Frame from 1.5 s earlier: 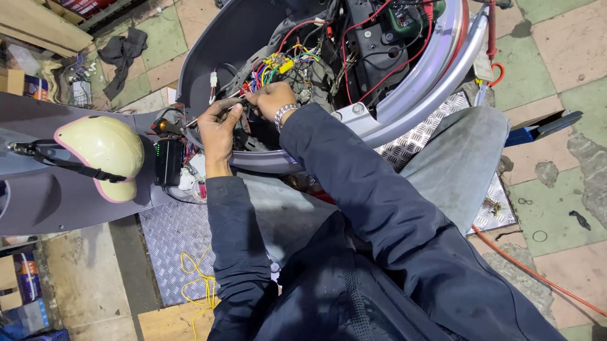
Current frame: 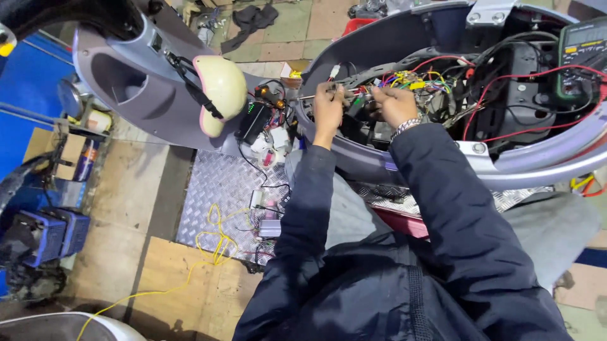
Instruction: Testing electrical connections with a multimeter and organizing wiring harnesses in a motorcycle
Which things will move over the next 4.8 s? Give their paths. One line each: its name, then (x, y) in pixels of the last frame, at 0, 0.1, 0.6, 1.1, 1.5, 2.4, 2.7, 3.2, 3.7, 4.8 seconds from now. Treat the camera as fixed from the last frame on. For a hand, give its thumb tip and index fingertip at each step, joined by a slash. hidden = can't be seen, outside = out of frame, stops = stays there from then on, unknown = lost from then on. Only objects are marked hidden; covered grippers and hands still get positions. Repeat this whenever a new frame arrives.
left hand: (338, 85)/(336, 85) (337, 88)/(324, 80) (341, 87)/(343, 86) (340, 86)/(342, 84) (337, 85)/(339, 83) (355, 102)/(355, 100) (372, 115)/(374, 121) (357, 106)/(356, 116) (319, 47)/(310, 68) (322, 117)/(323, 125)
right hand: (365, 89)/(368, 91) (362, 90)/(365, 90) (381, 87)/(384, 83) (351, 137)/(353, 135) (388, 145)/(395, 143) (455, 136)/(453, 140) (389, 126)/(393, 135) (346, 84)/(347, 85) (335, 52)/(336, 53) (297, 102)/(299, 97)

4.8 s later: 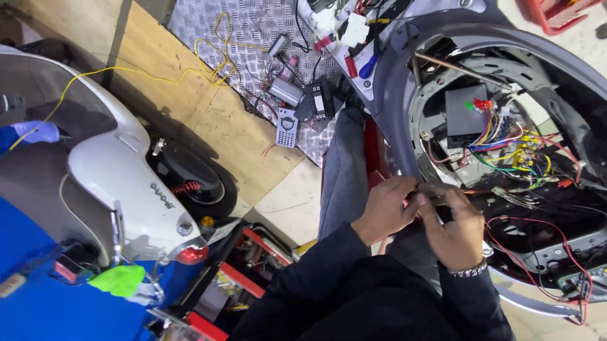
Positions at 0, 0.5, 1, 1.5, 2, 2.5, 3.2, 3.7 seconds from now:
black throttle grip with orange trim: outside outside outside outside outside outside (490, 179) (552, 242)
black cable with loose wire ends and white plug: hidden hidden hidden hidden hidden hidden (438, 129) (495, 198)
left hand: (425, 193)/(418, 189) (435, 282)/(434, 273) (385, 74)/(381, 78) outside outside outside (467, 206)/(458, 184) (494, 250)/(508, 232)
right hand: (420, 195)/(425, 188) (451, 300)/(458, 294) (438, 210)/(437, 202) (412, 157)/(409, 153) (413, 162)/(415, 156) (414, 153)/(414, 147) (476, 206)/(482, 189) (483, 216)/(495, 208)

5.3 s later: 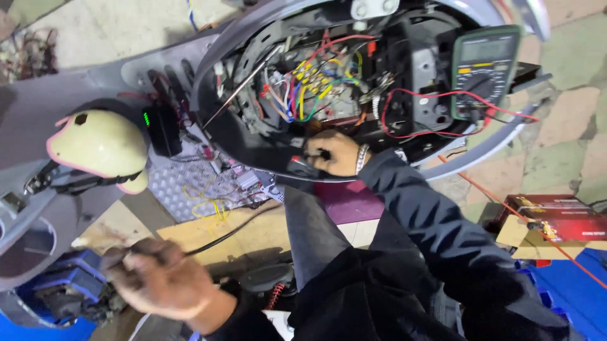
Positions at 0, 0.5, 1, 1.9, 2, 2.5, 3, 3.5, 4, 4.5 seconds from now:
black throttle grip with orange trim: (308, 163) (330, 191) (379, 256) (479, 153) (460, 163) stops
black cable with loose wire ends and white plug: (194, 252) (230, 321) outside (323, 241) (334, 230) (326, 174) (307, 187) (325, 183) (319, 209) (312, 207)
right hand: (311, 161)/(317, 157) (266, 240)/(252, 173) (347, 279)/(373, 209) (425, 211)/(432, 190) (379, 235)/(385, 216) (320, 187)/(323, 179) (311, 196)/(312, 194) (324, 178)/(320, 185) (314, 195)/(313, 198) (318, 194)/(316, 194)

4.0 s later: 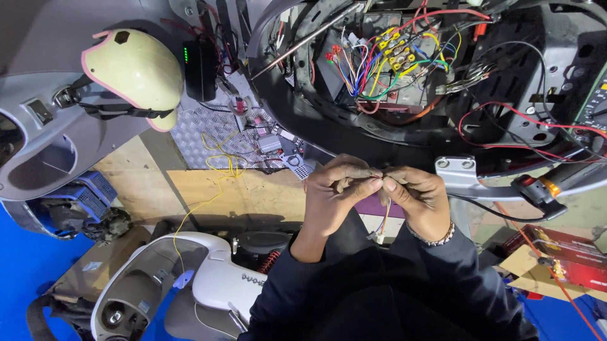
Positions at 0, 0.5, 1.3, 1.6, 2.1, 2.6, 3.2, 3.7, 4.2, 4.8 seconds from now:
black cable with loose wire ends and white plug: (386, 199) (381, 195) (386, 196) (392, 196) (392, 195) (391, 198) (391, 204) (393, 205) (402, 193) (413, 178)
left hand: (383, 181)/(375, 172) (385, 184)/(379, 177) (353, 175)/(348, 174) (370, 182)/(367, 173) (362, 175)/(362, 163) (359, 159)/(363, 160) (357, 146)/(361, 142) (378, 158)/(379, 155) (395, 183)/(391, 178) (342, 139)/(338, 140)
right hand: (382, 181)/(378, 184) (387, 181)/(382, 181) (382, 186)/(381, 191) (389, 183)/(386, 191) (388, 186)/(386, 187) (382, 189)/(376, 191) (381, 197)/(373, 200) (384, 202)/(378, 204) (398, 186)/(395, 190) (416, 167)/(413, 172)

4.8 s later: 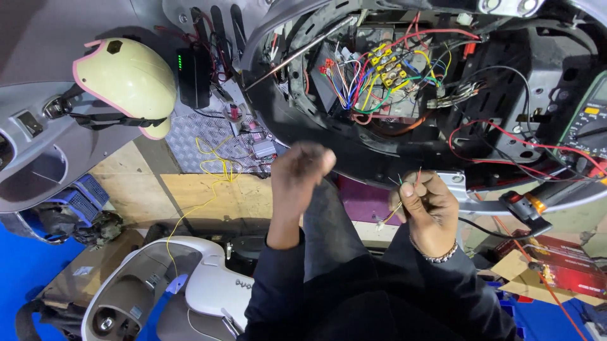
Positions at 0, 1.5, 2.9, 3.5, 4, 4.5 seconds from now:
black cable with loose wire ends and white plug: (403, 196) (387, 176) (372, 154) (370, 148) stops
multicolored wire harness with connectors: (349, 85) (348, 97) (353, 102) stops
left hand: (334, 156)/(331, 157) (347, 138)/(343, 130) (352, 131)/(349, 124) (355, 129)/(353, 126) (356, 129)/(353, 125) (360, 133)/(357, 125)
right hand: (406, 186)/(403, 190) (386, 169)/(386, 172) (374, 142)/(371, 148) (368, 137)/(371, 144) (368, 135)/(371, 142) (365, 133)/(367, 138)

